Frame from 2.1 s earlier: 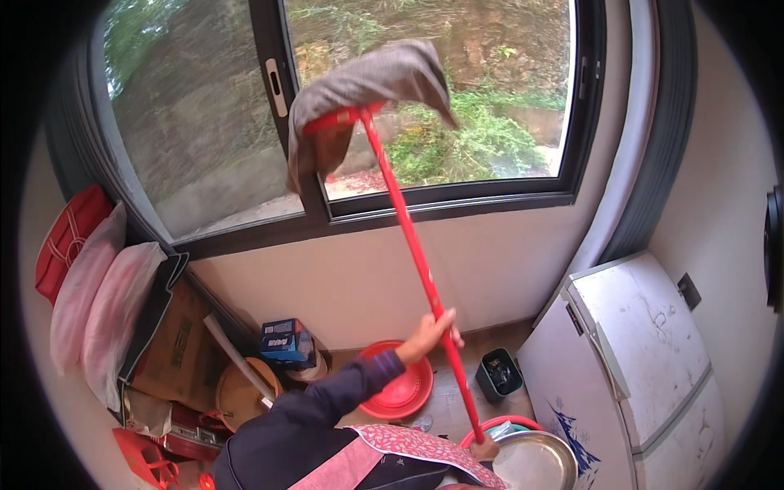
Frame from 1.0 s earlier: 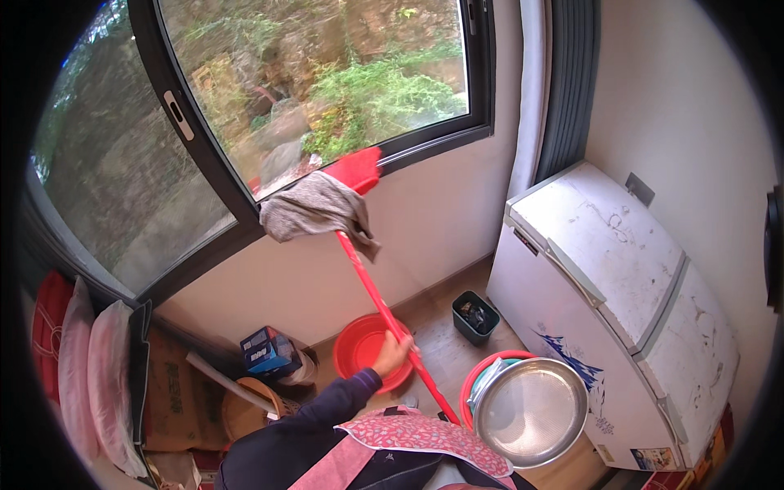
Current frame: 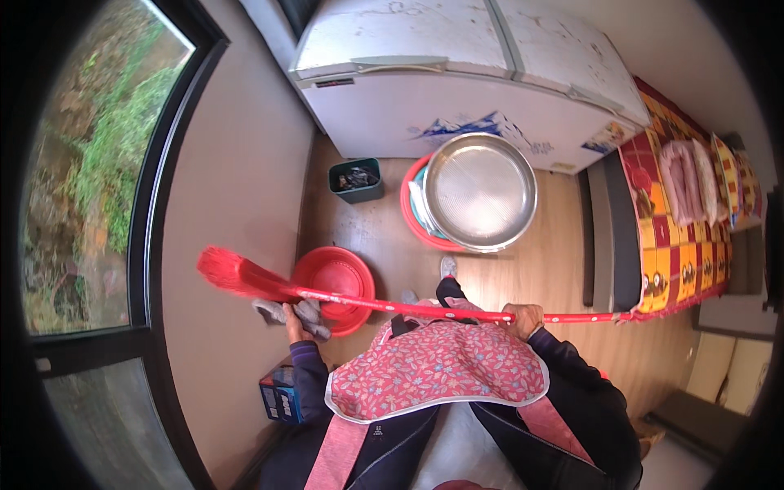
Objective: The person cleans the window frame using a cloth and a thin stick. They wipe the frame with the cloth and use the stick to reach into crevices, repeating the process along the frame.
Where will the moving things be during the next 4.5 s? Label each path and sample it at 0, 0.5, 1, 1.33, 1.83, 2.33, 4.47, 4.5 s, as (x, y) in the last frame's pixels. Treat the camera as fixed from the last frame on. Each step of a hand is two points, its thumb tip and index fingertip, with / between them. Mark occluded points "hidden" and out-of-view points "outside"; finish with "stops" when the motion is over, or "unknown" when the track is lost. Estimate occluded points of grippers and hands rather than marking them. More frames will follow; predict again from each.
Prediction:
red broom: (390, 306) (520, 329) (559, 361) (592, 340) (613, 272) (593, 307) (645, 269) (645, 269)
grey cloth: (298, 316) (322, 257) (451, 233) (556, 266) (592, 266) (604, 279) (628, 391) (629, 394)
left hand: (282, 302)/(296, 299) (289, 244)/(304, 245) (446, 201)/(445, 206) (549, 246)/(541, 254) (598, 253)/(586, 260) (608, 265)/(596, 273) (638, 381)/(637, 380) (639, 384)/(638, 384)
right hand: (500, 321)/(507, 318) (558, 346)/(560, 345) (572, 377)/(574, 375) (605, 340)/(604, 339) (616, 268)/(613, 268) (598, 302)/(598, 302) (567, 386)/(568, 386) (564, 385)/(565, 385)

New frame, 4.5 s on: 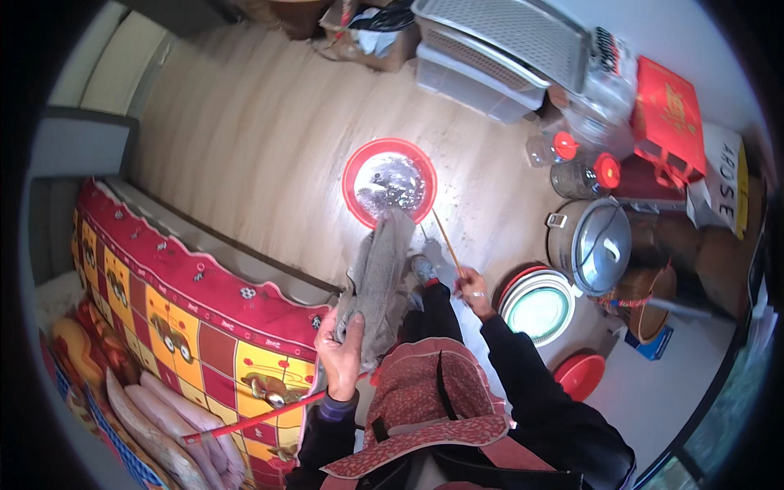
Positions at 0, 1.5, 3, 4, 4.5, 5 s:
grey cloth: (377, 282) (433, 317) (686, 475) (661, 479) outside outside
thin wooden stick: (448, 245) hidden hidden outside outside outside
left hand: (356, 315)/(350, 303) (398, 335)/(395, 310) (671, 489)/(688, 478) (673, 476)/(672, 475) outside outside
right hand: (461, 277)/(455, 270) (461, 339)/(447, 327) unknown

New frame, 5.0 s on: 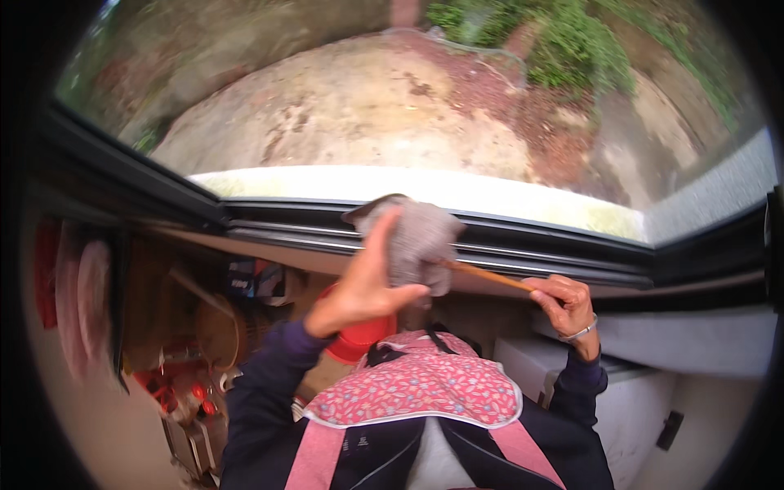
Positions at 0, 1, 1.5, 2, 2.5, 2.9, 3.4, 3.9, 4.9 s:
grey cloth: (414, 240) (420, 248) (419, 244) (417, 248) (420, 252) (418, 252) (414, 245) (398, 212) (539, 257)
thin wooden stick: (490, 276) (524, 262) (383, 233) (395, 232) (401, 232) (394, 235) (445, 233) (535, 227) (664, 303)
left hand: (424, 286)/(405, 212) (404, 266)/(362, 218) (306, 226)/(305, 216) (256, 211)/(249, 209) (235, 230)/(231, 234) (253, 371)/(245, 375) (397, 268)/(386, 248) (266, 216)/(289, 190) (462, 252)/(463, 253)
right hand: (538, 293)/(533, 281) (556, 299)/(556, 281) (415, 253)/(412, 227) (423, 255)/(420, 230) (430, 257)/(425, 231) (425, 259)/(420, 233) (442, 256)/(447, 220) (527, 253)/(535, 252) (647, 331)/(666, 314)

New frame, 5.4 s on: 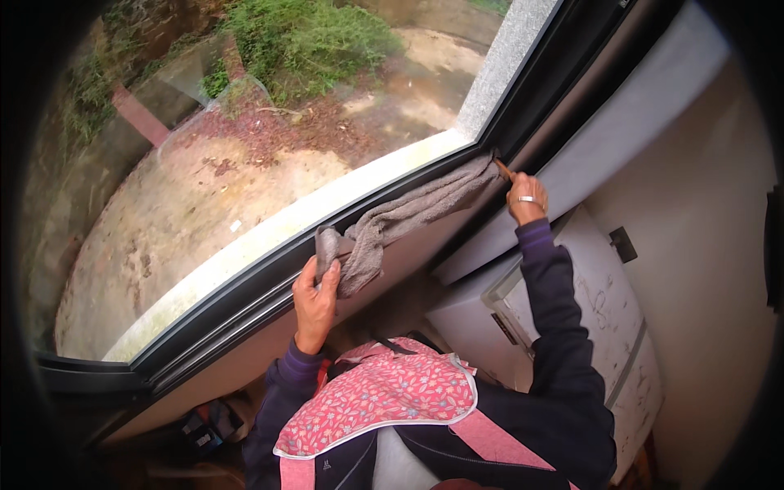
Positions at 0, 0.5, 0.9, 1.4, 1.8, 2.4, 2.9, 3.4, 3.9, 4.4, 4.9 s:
grey cloth: (394, 220) (391, 224) (379, 238) (312, 285) (383, 252) (384, 251) (328, 276) (348, 254) (273, 295) (157, 415) (73, 295)
thin wooden stick: (510, 175) (482, 192) (455, 209) (412, 235) (405, 235) (392, 235) (379, 235) (462, 222) (328, 300) (210, 366) (346, 269)
left hand: (336, 266)/(336, 262) (341, 267)/(341, 265) (311, 282)/(314, 269) (195, 335)/(201, 302) (345, 333)/(350, 325) (339, 329)/(349, 320) (271, 324)/(257, 296) (306, 293)/(293, 257) (194, 340)/(193, 329) (143, 468)/(132, 444) unknown
right hand: (516, 186)/(513, 179) (494, 142)/(503, 150) (470, 145)/(467, 160) (397, 210)/(406, 219) (509, 132)/(507, 154) (475, 151)/(474, 170) (338, 245)/(349, 254) (472, 194)/(463, 226) (342, 239)/(346, 251) (181, 376)/(199, 378) (331, 232)/(337, 277)

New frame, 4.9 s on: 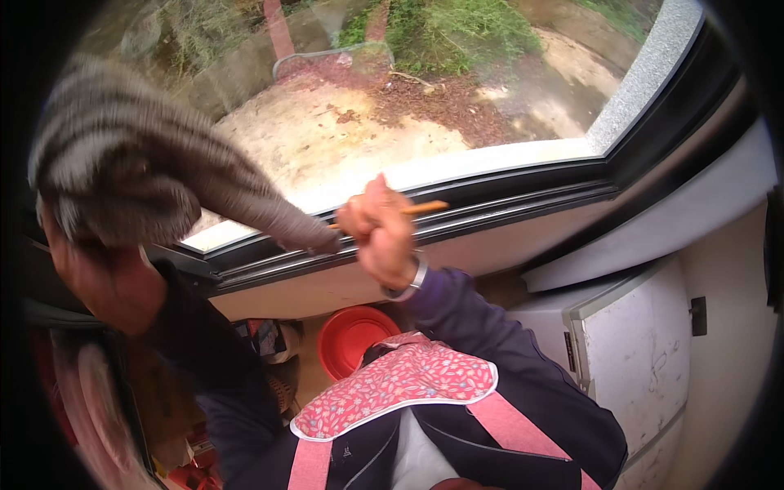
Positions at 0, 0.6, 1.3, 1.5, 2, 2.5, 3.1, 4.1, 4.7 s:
grey cloth: (147, 159) (620, 101) (564, 182) (564, 189) (565, 206) (468, 179) (544, 186) (491, 180) (565, 170)
thin wooden stick: (390, 216) (601, 248) hidden hidden hidden hidden (652, 208) (591, 210) (654, 212)
left hand: (99, 197)/(72, 163) outside (547, 180)/(549, 154) (544, 191)/(542, 164) (541, 212)/(538, 185) (406, 179)/(408, 139) (515, 191)/(500, 149) (452, 175)/(458, 137) (538, 153)/(524, 107)
right hand: (384, 177)/(380, 221) (633, 241)/(600, 253) (619, 155)/(613, 167) (604, 143)/(599, 157) (640, 176)/(629, 193) (600, 182)/(582, 198) (669, 200)/(649, 210) (606, 186)/(586, 207) (677, 205)/(654, 212)

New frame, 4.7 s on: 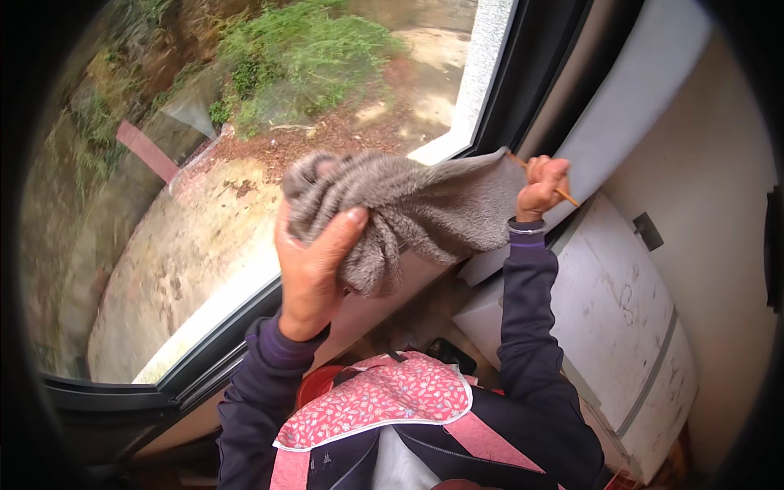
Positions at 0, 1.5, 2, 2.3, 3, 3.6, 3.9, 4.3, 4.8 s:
grey cloth: (398, 211) (387, 256) (303, 341) (223, 414) outside (154, 448) (133, 399) (195, 287) (235, 432)
thin wooden stick: (544, 180) hidden (387, 260) (258, 351) (272, 336) (291, 316) (311, 341) (460, 317) (476, 347)
left hand: (357, 211)/(333, 163) (384, 284)/(370, 256) (281, 368)/(267, 345) (195, 461)/(176, 443) unknown
right hand: (568, 161)/(545, 179) (460, 171)/(461, 174) (369, 240)/(381, 249) (235, 357)/(258, 355) (144, 412)/(162, 416) (278, 263)/(301, 306) (297, 312)/(318, 345) (509, 284)/(483, 324) (473, 302)/(458, 291)

